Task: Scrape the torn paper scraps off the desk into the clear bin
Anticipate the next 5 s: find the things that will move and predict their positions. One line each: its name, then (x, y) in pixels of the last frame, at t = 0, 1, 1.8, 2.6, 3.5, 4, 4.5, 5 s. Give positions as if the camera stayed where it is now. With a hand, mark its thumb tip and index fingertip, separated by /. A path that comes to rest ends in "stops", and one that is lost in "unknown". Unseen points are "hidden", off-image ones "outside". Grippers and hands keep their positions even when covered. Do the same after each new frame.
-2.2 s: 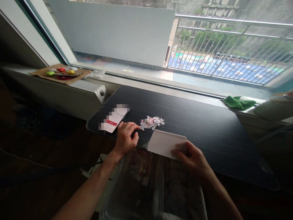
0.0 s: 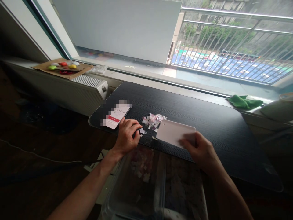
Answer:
pale pink plastic scraper: (176, 134) (172, 140) (162, 138) (163, 123) (166, 134) (162, 138) (161, 121) (162, 127)
pile of torn paper scraps: (153, 121) (153, 121) (153, 121) (145, 122) (153, 119) (153, 119) (144, 122) (146, 118)
left hand: (138, 131)/(142, 129) (141, 151)/(147, 145) (135, 154)/(142, 149) (135, 152)/(141, 147) (135, 151)/(141, 145) (136, 151)/(142, 145) (133, 149)/(138, 144) (133, 149)/(138, 144)
right hand: (181, 140)/(183, 138) (178, 145)/(178, 142) (170, 145)/(170, 143) (167, 128)/(170, 128) (173, 139)/(173, 138) (168, 143)/(169, 141) (166, 128)/(169, 129) (169, 135)/(171, 134)

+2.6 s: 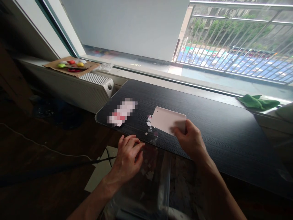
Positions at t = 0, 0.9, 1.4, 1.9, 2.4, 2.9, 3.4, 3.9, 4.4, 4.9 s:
pale pink plastic scraper: (169, 122) (171, 133) (167, 137) (166, 120) (168, 126) (165, 128) (176, 130) (172, 126) (175, 132) (182, 132)
pile of torn paper scraps: (150, 120) (159, 118) (159, 118) (150, 121) (152, 117) (159, 116) (158, 117) (152, 118) (159, 117) (159, 118)
right hand: (173, 128)/(175, 127) (178, 139)/(179, 137) (174, 143)/(174, 141) (171, 127)/(174, 128) (175, 134)/(177, 134) (173, 134)/(176, 135) (180, 136)/(181, 135) (178, 133)/(179, 132) (183, 137)/(184, 137) (187, 138)/(187, 137)

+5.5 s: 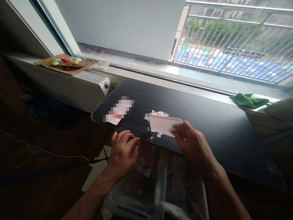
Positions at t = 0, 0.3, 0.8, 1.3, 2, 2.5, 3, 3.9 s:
pale pink plastic scraper: (167, 126) (176, 130) (178, 132) (165, 126) (186, 132) (171, 127) (192, 140) (188, 144)
right hand: (179, 133)/(177, 131) (185, 137)/(185, 136) (184, 137)/(185, 136) (171, 132)/(172, 131) (192, 137)/(193, 134) (177, 131)/(176, 128) (199, 140)/(197, 139) (196, 147)/(195, 146)

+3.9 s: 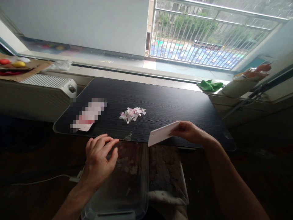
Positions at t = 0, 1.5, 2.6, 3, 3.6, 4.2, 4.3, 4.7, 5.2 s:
pale pink plastic scraper: (163, 133) (156, 123) (164, 130) (165, 130) (167, 128) (165, 129) (170, 128) (164, 127) (166, 131)
pile of torn paper scraps: (133, 114) (128, 120) (129, 118) stops
left hand: (114, 147)/(118, 142) (117, 146)/(123, 140) (125, 144)/(130, 137) (123, 145)/(128, 137) (135, 139)/(142, 133) (135, 138)/(142, 133) (135, 138)/(141, 132) (130, 140)/(134, 134) (134, 137)/(140, 131)
right hand: (170, 134)/(170, 134) (161, 128)/(160, 124) (168, 135)/(167, 132) (170, 134)/(169, 132) (171, 134)/(171, 131) (171, 134)/(170, 132) (174, 135)/(173, 132) (170, 134)/(169, 132) (173, 135)/(171, 133)

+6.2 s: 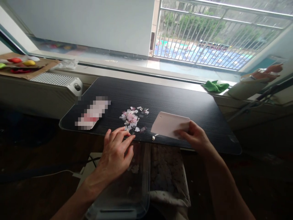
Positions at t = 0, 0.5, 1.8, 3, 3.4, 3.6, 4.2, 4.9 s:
pale pink plastic scraper: (171, 125) (178, 124) (177, 126) (156, 129) (157, 130) (154, 132) (149, 130) (187, 137)
left hand: (130, 144)/(135, 137) (129, 144)/(134, 138) (127, 145)/(132, 138) (125, 147)/(130, 139) (124, 147)/(130, 140) (124, 147)/(130, 140) (122, 147)/(127, 140) (125, 147)/(130, 140)
right hand: (177, 130)/(178, 126) (184, 129)/(185, 125) (183, 132)/(184, 128) (162, 133)/(163, 129) (162, 134)/(164, 129) (160, 135)/(162, 132) (154, 133)/(155, 130) (189, 141)/(194, 139)

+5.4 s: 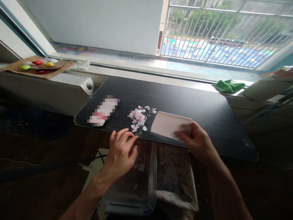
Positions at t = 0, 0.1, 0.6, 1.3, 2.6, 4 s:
pale pink plastic scraper: (171, 126) (164, 123) (163, 124) (155, 123) (168, 125) (186, 133)
left hand: (133, 145)/(138, 138) (132, 145)/(137, 138) (132, 144)/(137, 137) (130, 144)/(134, 138) (130, 144)/(135, 137) (152, 144)/(157, 139)
right hand: (177, 132)/(181, 129) (171, 129)/(175, 128) (170, 129)/(173, 127) (163, 127)/(164, 125) (175, 129)/(176, 126) (194, 138)/(194, 133)

